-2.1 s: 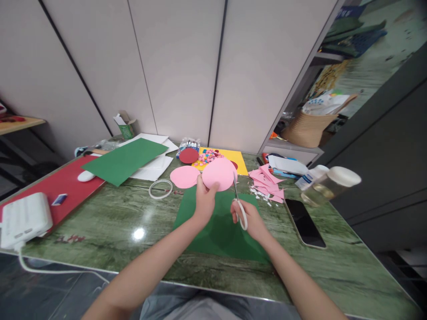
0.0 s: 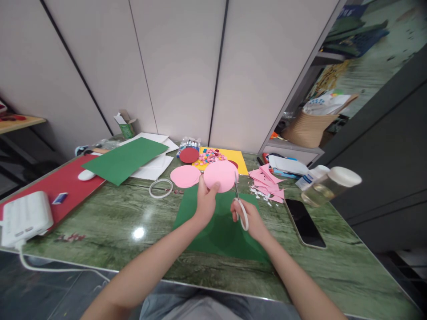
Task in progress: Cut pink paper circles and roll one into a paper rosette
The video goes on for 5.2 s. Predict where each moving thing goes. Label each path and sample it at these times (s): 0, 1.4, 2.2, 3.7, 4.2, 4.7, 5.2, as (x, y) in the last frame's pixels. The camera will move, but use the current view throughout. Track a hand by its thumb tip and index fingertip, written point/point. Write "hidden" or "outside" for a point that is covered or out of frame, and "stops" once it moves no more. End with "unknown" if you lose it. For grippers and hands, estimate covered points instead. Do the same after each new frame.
pink paper circle: (220, 176) (221, 176) (218, 175) (218, 177) (216, 175) (212, 171) (216, 174)
left hand: (218, 183)/(212, 176) (221, 183)/(214, 175) (219, 181)/(212, 174) (217, 183)/(212, 173) (214, 182)/(209, 172) (209, 179)/(204, 170) (213, 181)/(208, 173)

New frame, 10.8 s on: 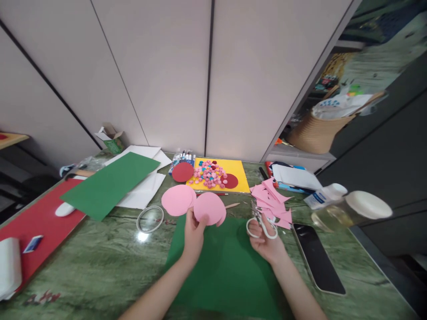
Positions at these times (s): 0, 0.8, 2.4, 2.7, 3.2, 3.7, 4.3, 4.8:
pink paper circle: (209, 209) (206, 205) (213, 217) stops
white-handled scissors: (259, 220) (233, 248) (240, 248) (240, 249) (238, 247) stops
left hand: (206, 214)/(202, 209) (203, 212)/(200, 210) (211, 226)/(208, 218) (211, 226)/(208, 219) (208, 223)/(205, 219) (211, 223)/(205, 214) (217, 228)/(208, 217) (215, 226)/(207, 216)
right hand: (260, 214)/(258, 225) (240, 263)/(222, 261) (238, 251)/(228, 259) (238, 251)/(229, 260) (236, 251)/(229, 260) (231, 254)/(227, 261) stops

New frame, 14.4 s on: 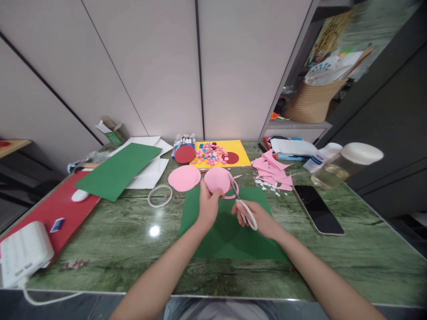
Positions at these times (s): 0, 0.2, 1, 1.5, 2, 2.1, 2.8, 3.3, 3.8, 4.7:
left hand: (221, 190)/(216, 182) (219, 188)/(213, 181) (217, 187)/(213, 180) (217, 188)/(212, 181) (215, 185)/(211, 182) (215, 185)/(211, 181) (214, 184)/(211, 181) (216, 184)/(211, 179) (216, 185)/(211, 180) (218, 187)/(213, 180)

